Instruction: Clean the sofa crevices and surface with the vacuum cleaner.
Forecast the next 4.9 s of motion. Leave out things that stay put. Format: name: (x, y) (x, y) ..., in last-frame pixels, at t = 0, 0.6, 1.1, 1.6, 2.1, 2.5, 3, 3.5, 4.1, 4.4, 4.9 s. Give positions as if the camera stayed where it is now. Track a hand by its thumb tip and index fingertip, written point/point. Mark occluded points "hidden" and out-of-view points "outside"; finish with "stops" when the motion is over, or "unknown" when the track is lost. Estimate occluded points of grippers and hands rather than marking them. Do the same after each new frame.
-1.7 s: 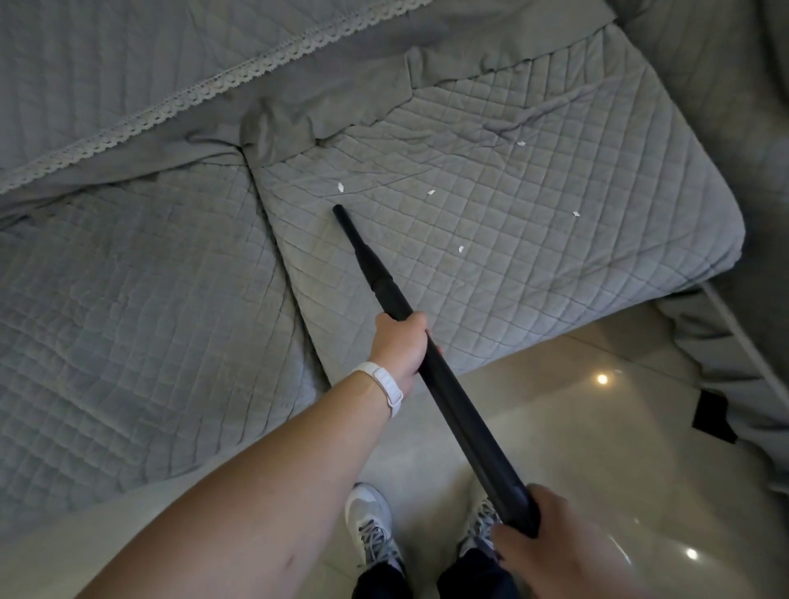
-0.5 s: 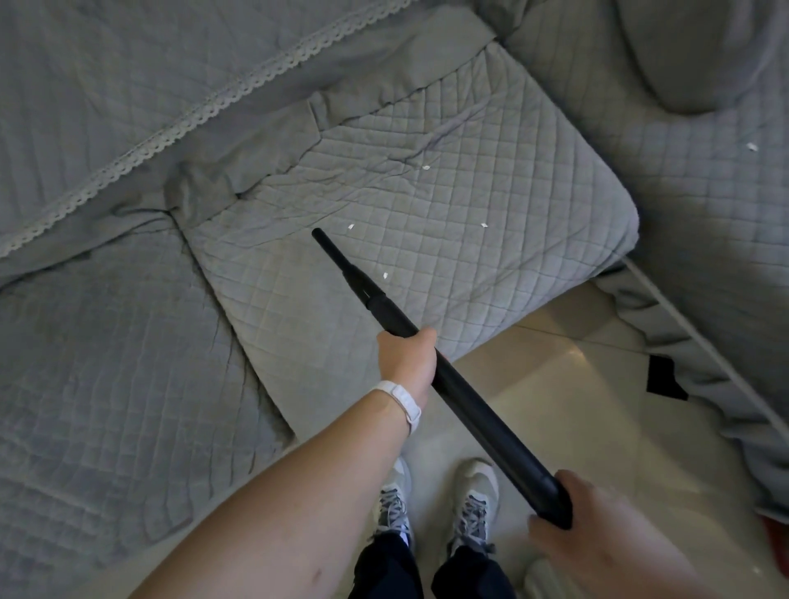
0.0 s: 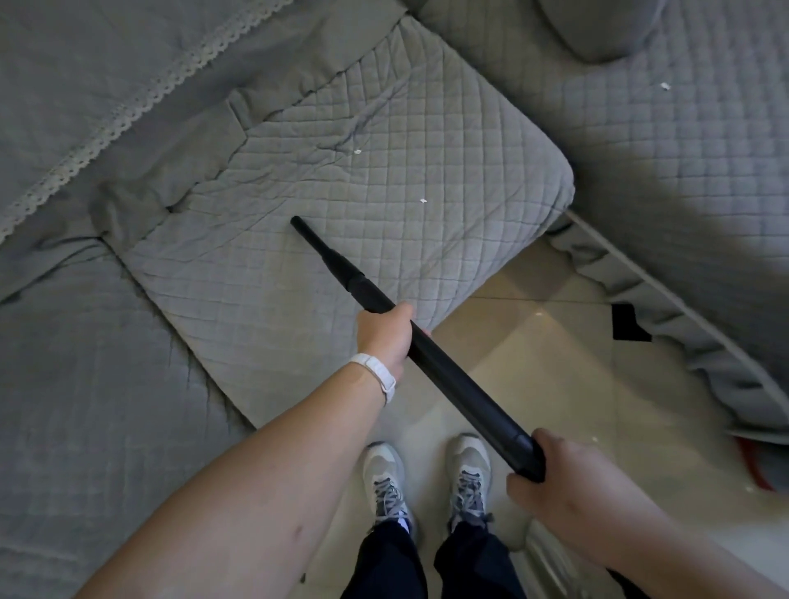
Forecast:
black vacuum wand with crevice nozzle and hose: (419, 347) (446, 375) (525, 433) (526, 432) (505, 411) (527, 411) (597, 408) (616, 409) (599, 399) (576, 375) (511, 322)
left hand: (408, 313)/(396, 312) (432, 337)/(421, 338) (501, 388)/(474, 384) (500, 388)/(476, 386) (478, 369)/(444, 356) (510, 362)/(472, 348) (577, 357)/(549, 348) (591, 358)/(536, 320) (581, 352)/(524, 305) (555, 332)/(504, 294) (493, 283)/(454, 261)
right hand: (510, 476)/(533, 477) (562, 515)/(575, 510) (652, 584)/(669, 553) (645, 567)/(640, 529) (614, 525)/(633, 517) (621, 536)/(629, 517) (674, 537)/(704, 537) (677, 518)/(710, 518) (659, 499)/(661, 475) (636, 477)/(653, 475) (572, 417)/(588, 415)

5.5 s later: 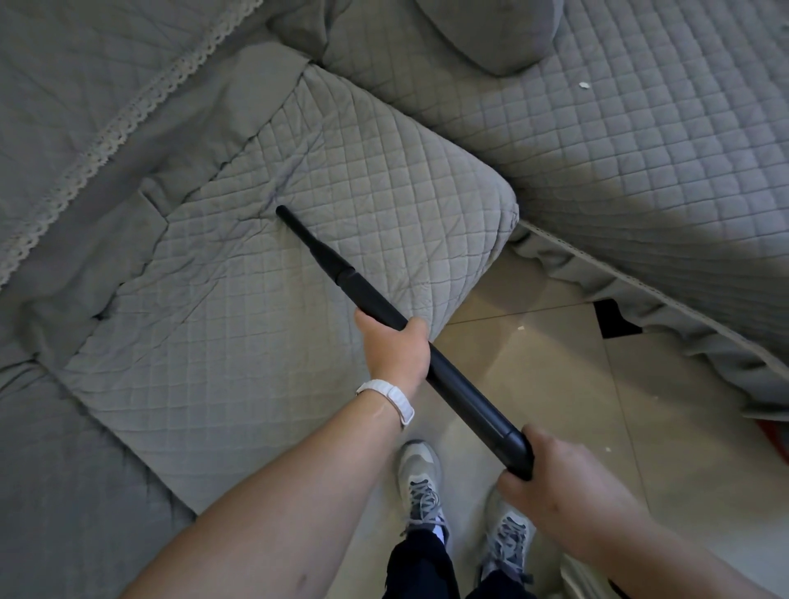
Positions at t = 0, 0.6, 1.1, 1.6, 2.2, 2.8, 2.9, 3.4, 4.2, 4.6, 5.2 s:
black vacuum wand with crevice nozzle and hose: (434, 367) (467, 336) (601, 318) (774, 312) (762, 296) outside outside outside outside outside outside
left hand: (415, 322)/(379, 305) (455, 286)/(422, 268) (592, 258)/(540, 234) (760, 256)/(675, 227) (743, 252)/(671, 224) (779, 214)/(711, 197) outside/(741, 201) outside outside outside outside
right hand: (504, 474)/(512, 467) (519, 455)/(537, 453) (654, 463)/(672, 459) outside outside outside outside outside outside outside outside

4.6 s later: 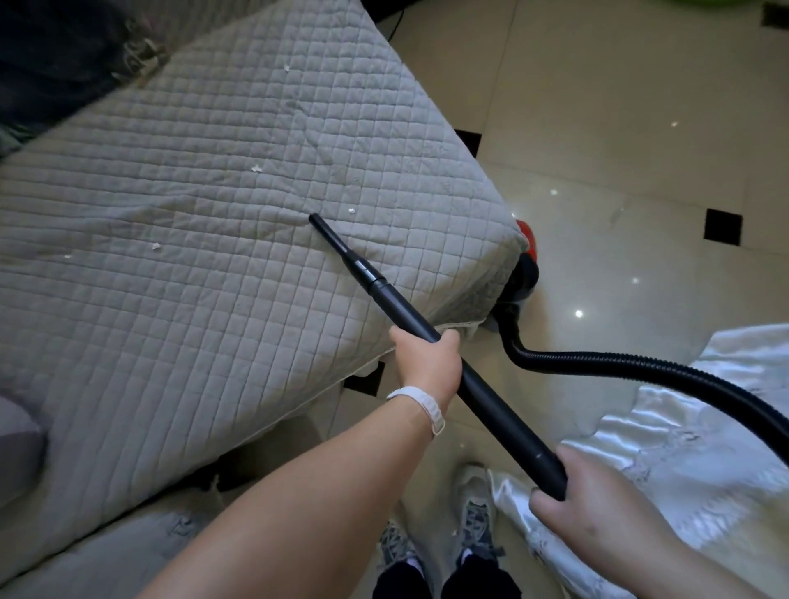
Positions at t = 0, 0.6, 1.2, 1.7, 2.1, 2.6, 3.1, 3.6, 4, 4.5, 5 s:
black vacuum wand with crevice nozzle and hose: (465, 382) (520, 384) (518, 356) (459, 284) (411, 239) (386, 210) (369, 220) (334, 208) (312, 209) (238, 223) (190, 235)
left hand: (445, 333)/(417, 331) (499, 337)/(463, 329) (492, 315)/(462, 317) (439, 256)/(414, 263) (395, 219)/(375, 227) (369, 191)/(351, 204) (345, 206)/(327, 230) (312, 198)/(296, 224) (295, 202)/(280, 225) (224, 216)/(213, 236) (174, 222)/(168, 242)
right hand: (532, 488)/(553, 492) (589, 502)/(607, 502) (611, 460)/(626, 456) (545, 359)/(565, 353) (492, 297)/(512, 290) (468, 254)/(484, 245) (462, 227)/(473, 214) (424, 211)/(428, 200) (399, 211)/(408, 197) (313, 227)/(320, 213) (253, 242)/(261, 232)

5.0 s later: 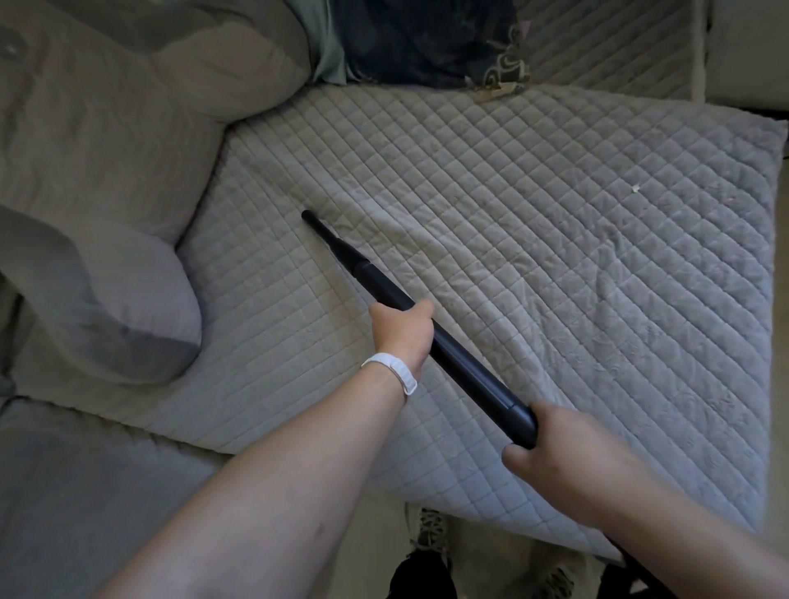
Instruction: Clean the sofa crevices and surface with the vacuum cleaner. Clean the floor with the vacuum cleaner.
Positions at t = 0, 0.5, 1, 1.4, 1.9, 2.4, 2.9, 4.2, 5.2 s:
black vacuum wand with crevice nozzle and hose: (438, 345) (527, 347) (719, 419) outside outside outside (688, 427) outside outside
left hand: (428, 304)/(404, 303) (511, 306)/(484, 303) (691, 361)/(652, 351) outside/(749, 369) outside/(764, 355) (786, 359)/(718, 347) (648, 373)/(607, 365) outside outside
right hand: (504, 443)/(517, 435) (608, 470)/(624, 465) outside outside outside outside outside outside outside

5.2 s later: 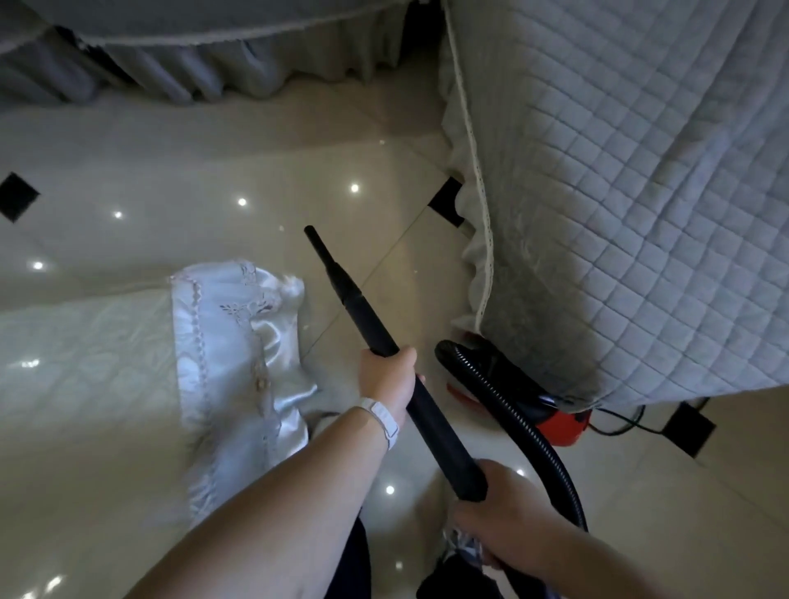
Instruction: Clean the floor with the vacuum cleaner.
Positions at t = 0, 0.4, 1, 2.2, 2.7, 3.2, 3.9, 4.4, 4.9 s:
black vacuum wand with crevice nozzle and hose: (414, 398) (423, 412) (432, 415) (414, 434) (406, 439) (428, 424) (442, 415) (441, 408) (399, 386)
left hand: (407, 357)/(402, 357) (420, 375)/(415, 373) (431, 385)/(419, 383) (407, 405)/(400, 406) (399, 413)/(395, 416) (427, 391)/(410, 379) (452, 403)/(452, 394) (455, 408)/(452, 400) (403, 370)/(399, 365)
right hand: (461, 519)/(462, 501) (459, 510)/(465, 507) (461, 495)/(458, 482) (454, 507)/(461, 501) (448, 508)/(456, 502) (449, 496)/(456, 497) (437, 496)/(454, 504) (436, 506)/(452, 511) (410, 462)/(421, 467)

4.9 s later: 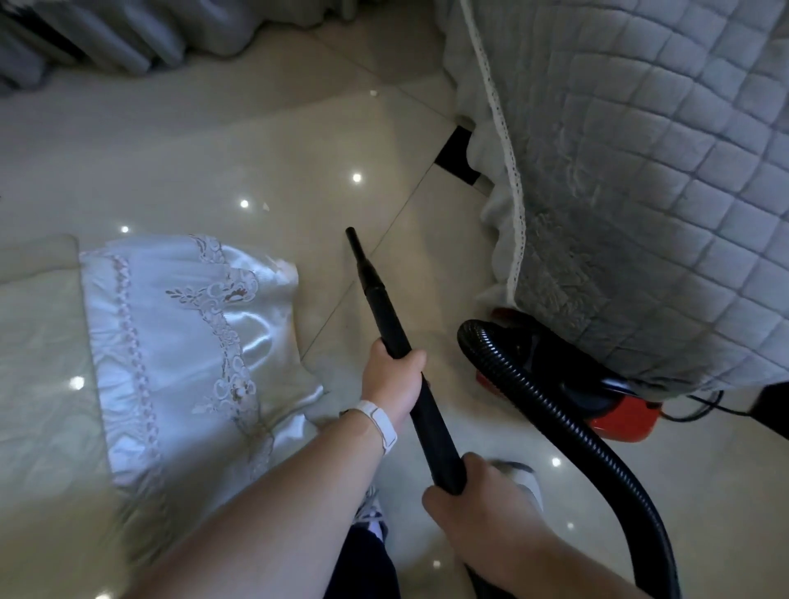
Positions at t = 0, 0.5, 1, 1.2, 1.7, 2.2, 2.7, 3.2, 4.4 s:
black vacuum wand with crevice nozzle and hose: (413, 377) (338, 342) (321, 301) (324, 293) (350, 161) (406, 187) (397, 194) (388, 168) (414, 42)
left hand: (417, 355)/(412, 349) (339, 307)/(333, 309) (325, 271)/(323, 277) (330, 265)/(326, 270) (374, 179)/(364, 162) (428, 201)/(420, 193) (411, 210)/(404, 201) (403, 186)/(397, 179) (435, 77)/(424, 72)
right hand: (435, 481)/(452, 489) (346, 411)/(358, 413) (327, 360)/(342, 364) (331, 352)/(344, 354) (374, 295)/(395, 303) (414, 303)/(432, 308) (393, 281)/(407, 292) (390, 252)/(407, 263) (404, 110)/(411, 124)

